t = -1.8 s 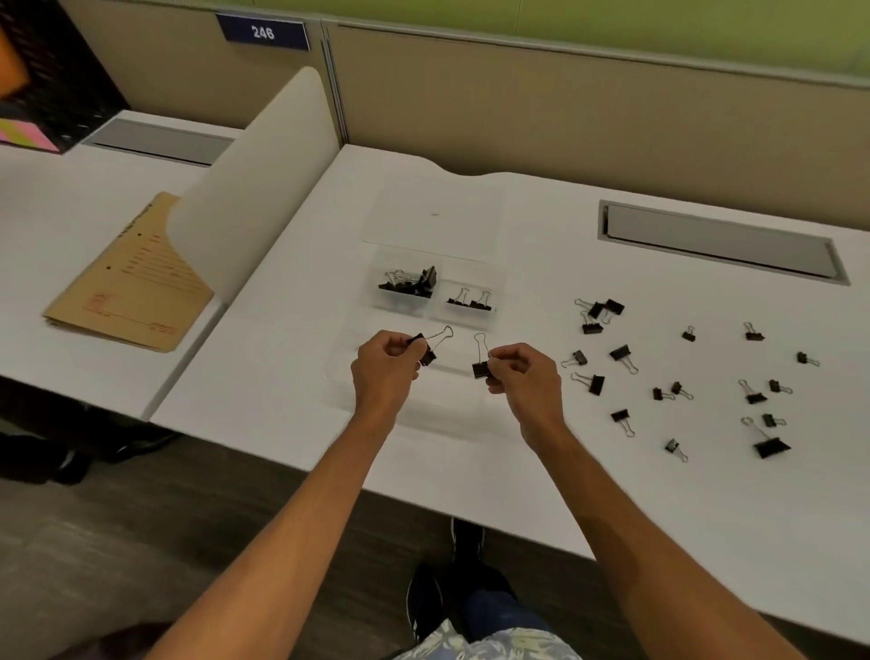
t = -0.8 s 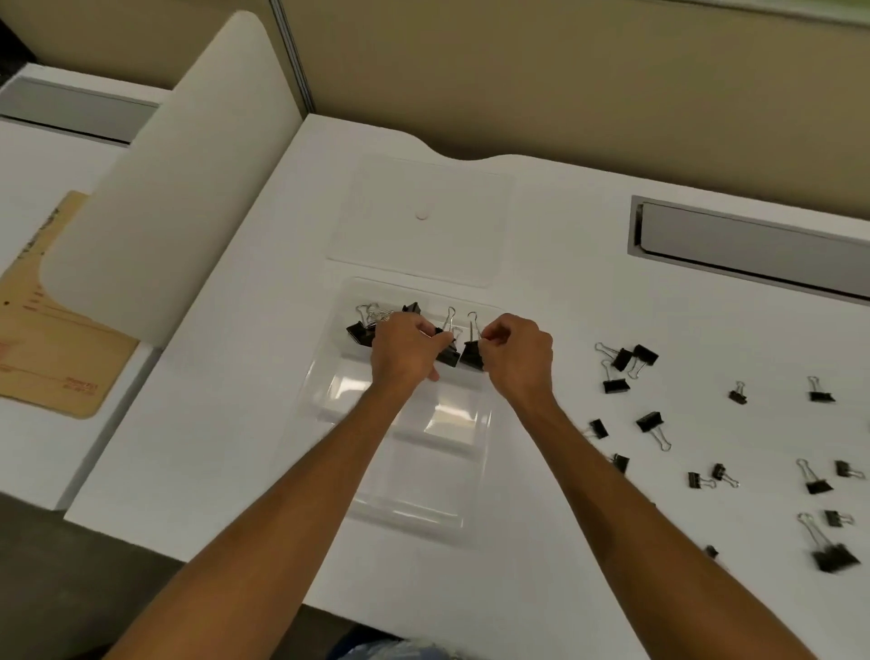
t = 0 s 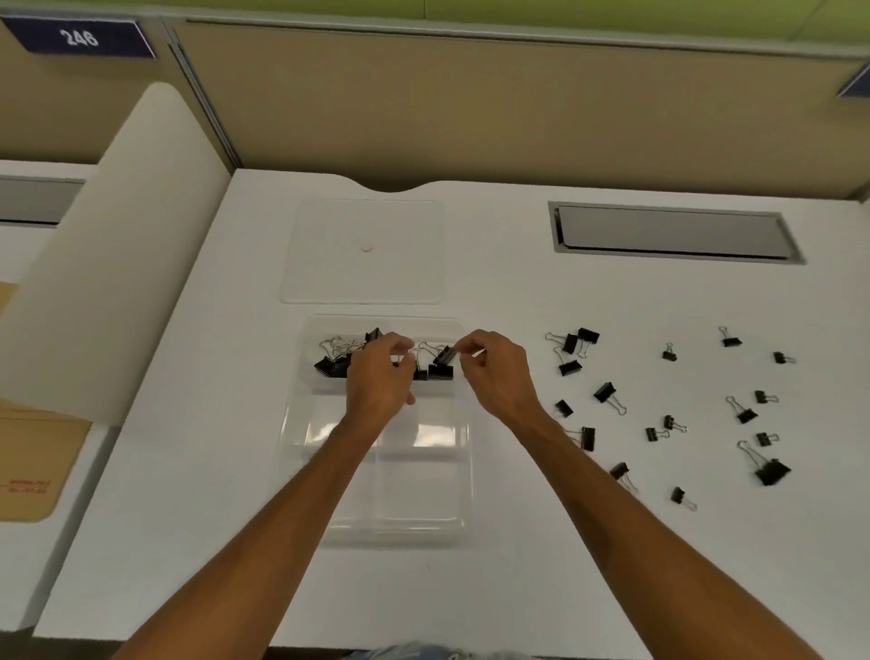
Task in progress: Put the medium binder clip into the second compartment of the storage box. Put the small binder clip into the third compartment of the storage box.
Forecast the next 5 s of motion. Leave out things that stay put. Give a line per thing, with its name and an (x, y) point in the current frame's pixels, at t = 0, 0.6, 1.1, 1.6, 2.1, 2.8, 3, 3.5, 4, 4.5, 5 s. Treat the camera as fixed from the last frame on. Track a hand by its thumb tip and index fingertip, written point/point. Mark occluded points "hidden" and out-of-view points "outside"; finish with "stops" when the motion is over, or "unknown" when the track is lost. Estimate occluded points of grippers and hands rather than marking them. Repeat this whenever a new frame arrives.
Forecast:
large black binder clip: (771, 471) (771, 471) (771, 471) (772, 470) (774, 469) (780, 456) (767, 443) (666, 425) (477, 384) (430, 355) (439, 356)
left hand: (408, 353)/(410, 344) (534, 440)/(547, 420) (634, 478)/(644, 455) (761, 482)/(761, 459) (756, 487)/(752, 462) (713, 456)/(705, 430) (689, 452)/(684, 426) (584, 433)/(583, 408) (403, 412)/(403, 383) (383, 377)/(386, 352) (402, 369)/(407, 349)
right hand: (474, 356)/(459, 352) (590, 445)/(579, 437) (692, 491)/(681, 481) (806, 493)/(794, 483) (772, 483)/(780, 451) (773, 477)/(782, 446) (762, 465)/(772, 431) (666, 442)/(662, 418) (466, 402)/(476, 373) (425, 367)/(428, 350) (449, 364)/(441, 354)

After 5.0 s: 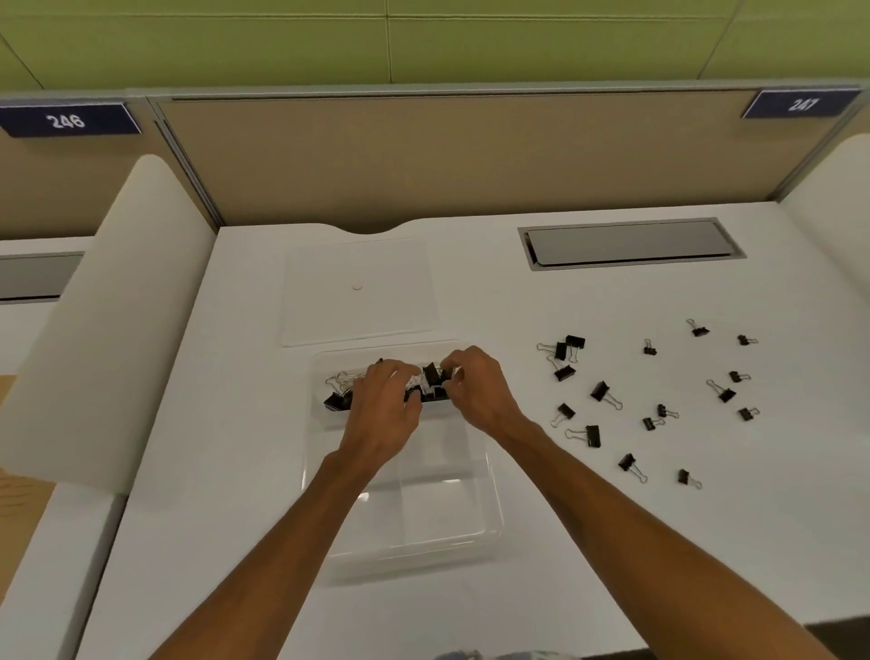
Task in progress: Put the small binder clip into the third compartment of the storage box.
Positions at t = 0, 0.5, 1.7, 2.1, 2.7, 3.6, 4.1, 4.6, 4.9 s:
medium black binder clip: (601, 392) (601, 392) hidden hidden (553, 367) (555, 369) (520, 418) (368, 447) (344, 444)
medium black binder clip: (560, 351) (560, 351) (560, 351) (560, 351) (560, 351) (608, 349) (576, 392) (439, 426) (383, 434)
left hand: (415, 390)/(417, 371) (504, 400)/(505, 380) (598, 409)/(622, 378) (591, 399)/(606, 395) (578, 373)/(561, 358) (572, 370)/(563, 356) (536, 422)/(524, 411) (381, 456)/(365, 444) (346, 444)/(337, 438)
right hand: (457, 381)/(447, 373) (557, 396)/(548, 388) (686, 390)/(674, 384) (676, 374)/(665, 369) (588, 350)/(581, 338) (610, 363)/(605, 342) (586, 392)/(577, 383) (449, 425)/(438, 404) (383, 433)/(384, 420)

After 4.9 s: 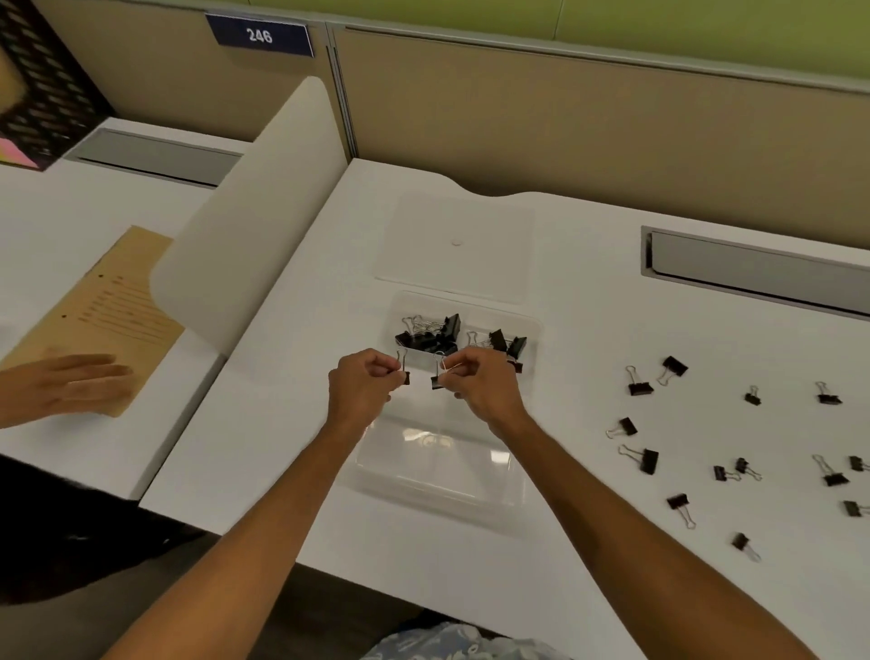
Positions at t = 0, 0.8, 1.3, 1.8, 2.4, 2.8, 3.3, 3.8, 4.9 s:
medium black binder clip: (439, 381) (415, 394) stops
medium black binder clip: (640, 388) (640, 388) (640, 388) (640, 388) (640, 388) (640, 388) (639, 386) (609, 392) (405, 387)
medium black binder clip: (674, 366) (674, 366) (674, 366) (674, 366) (674, 366) (674, 366) (693, 384) (680, 390) (434, 386)
left hand: (405, 376)/(398, 368) (396, 373)/(397, 360) (520, 378)/(527, 367) (645, 416)/(649, 407) (670, 403)/(644, 375) (676, 388)/(635, 367) (658, 395)/(643, 379) (626, 397)/(617, 387) (405, 375)/(395, 374)
right hand: (440, 379)/(444, 367) (442, 378)/(429, 366) (570, 395)/(557, 389) (725, 438)/(709, 431) (736, 397)/(721, 378) (709, 383)/(681, 348) (704, 392)/(690, 382) (670, 399)/(671, 386) (438, 382)/(443, 374)

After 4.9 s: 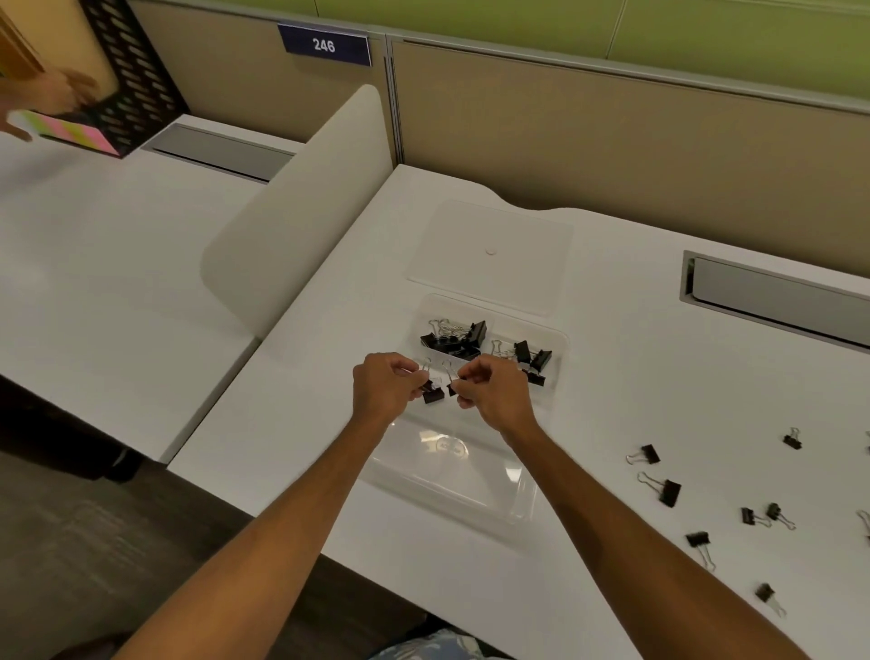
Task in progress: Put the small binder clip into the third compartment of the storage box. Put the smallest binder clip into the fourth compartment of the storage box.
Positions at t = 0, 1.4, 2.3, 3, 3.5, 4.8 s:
medium black binder clip: (424, 385) (436, 372) stops
medium black binder clip: (669, 493) (669, 493) (672, 486) (517, 395) (442, 383) hidden
left hand: (425, 374)/(416, 372) (625, 429)/(633, 421) (647, 493)/(643, 449) (461, 395)/(447, 361) (400, 381)/(389, 351) (658, 487)/(663, 452)
right hand: (457, 384)/(463, 377) (698, 471)/(687, 462) (669, 500)/(672, 472) (515, 416)/(507, 387) (447, 396)/(435, 374) (718, 532)/(720, 519)

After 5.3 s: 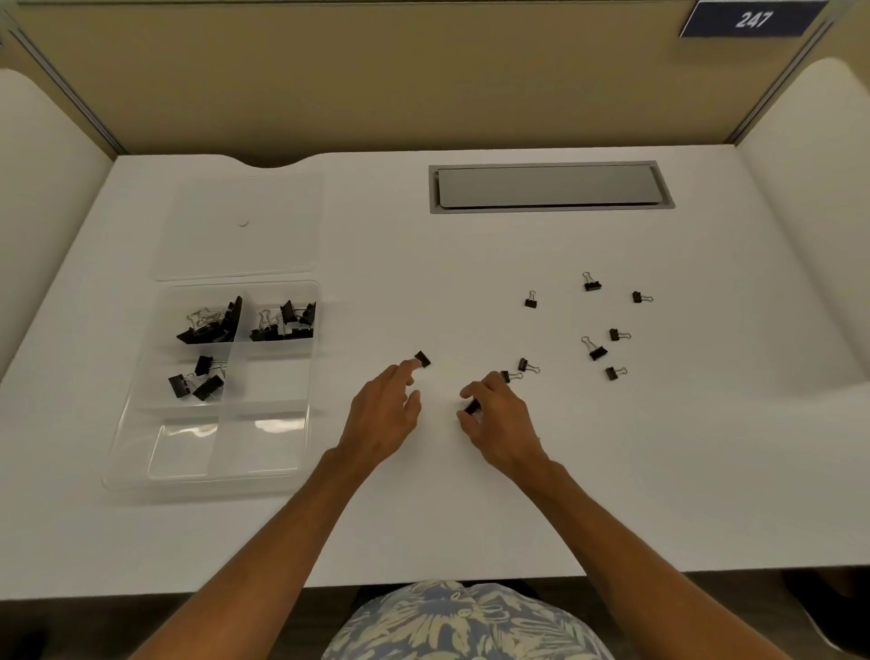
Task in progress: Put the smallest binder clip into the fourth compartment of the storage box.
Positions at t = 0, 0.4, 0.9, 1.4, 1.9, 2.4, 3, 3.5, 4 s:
small black binder clip: (423, 359) (423, 359) (418, 358) (298, 359) hidden hidden (269, 375) stops
small black binder clip: (472, 406) (520, 391) (509, 378) (361, 364) (289, 366) (293, 383) stops
left hand: (418, 391)/(415, 363) (442, 368)/(420, 342) (426, 363)/(416, 355) (290, 365)/(294, 353) (250, 367)/(259, 360) (249, 354)/(256, 343) (385, 355)/(393, 345) (530, 361)/(535, 349) (611, 358)/(606, 335)
right hand: (461, 411)/(465, 396) (498, 395)/(506, 394) (492, 384)/(491, 376) (345, 363)/(346, 357) (281, 366)/(274, 361) (299, 356)/(289, 350) (449, 361)/(437, 358) (584, 367)/(570, 366) (657, 360)/(645, 354)

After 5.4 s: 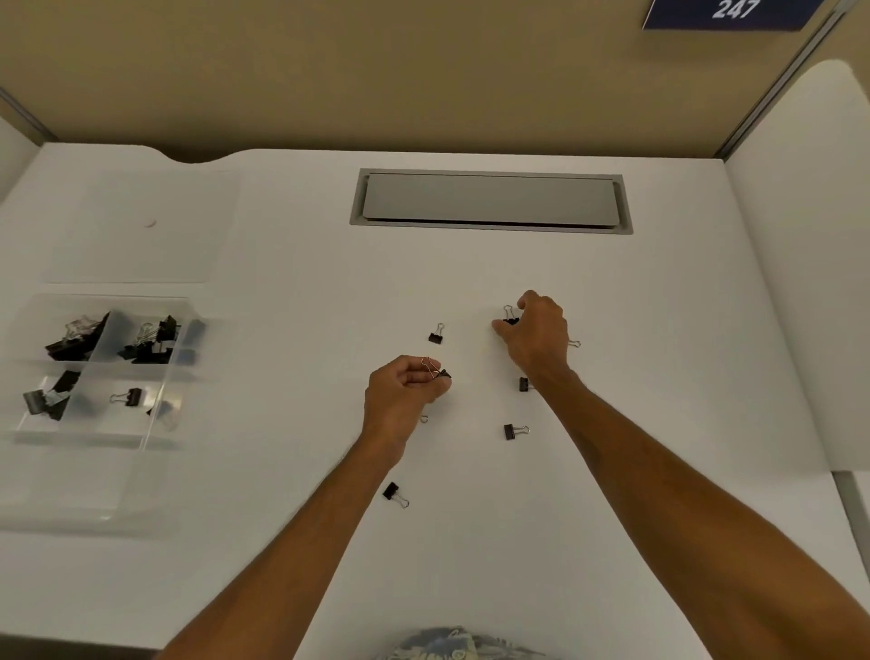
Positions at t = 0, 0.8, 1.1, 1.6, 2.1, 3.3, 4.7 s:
small black binder clip: (442, 374) (395, 393) (346, 409) (160, 427) (90, 404) hidden hidden
small black binder clip: (511, 320) (485, 371) (419, 392) (249, 403) (135, 398) hidden hidden
left hand: (450, 382)/(439, 370) (390, 403)/(398, 388) (334, 419)/(334, 406) (139, 441)/(140, 428) (69, 414)/(70, 397) (93, 388)/(108, 376) (337, 472)/(344, 457)
right hand: (498, 321)/(520, 311) (471, 385)/(475, 375) (403, 401)/(408, 389) (224, 420)/(225, 409) (122, 404)/(124, 392) (178, 386)/(166, 387) (374, 510)/(393, 479)

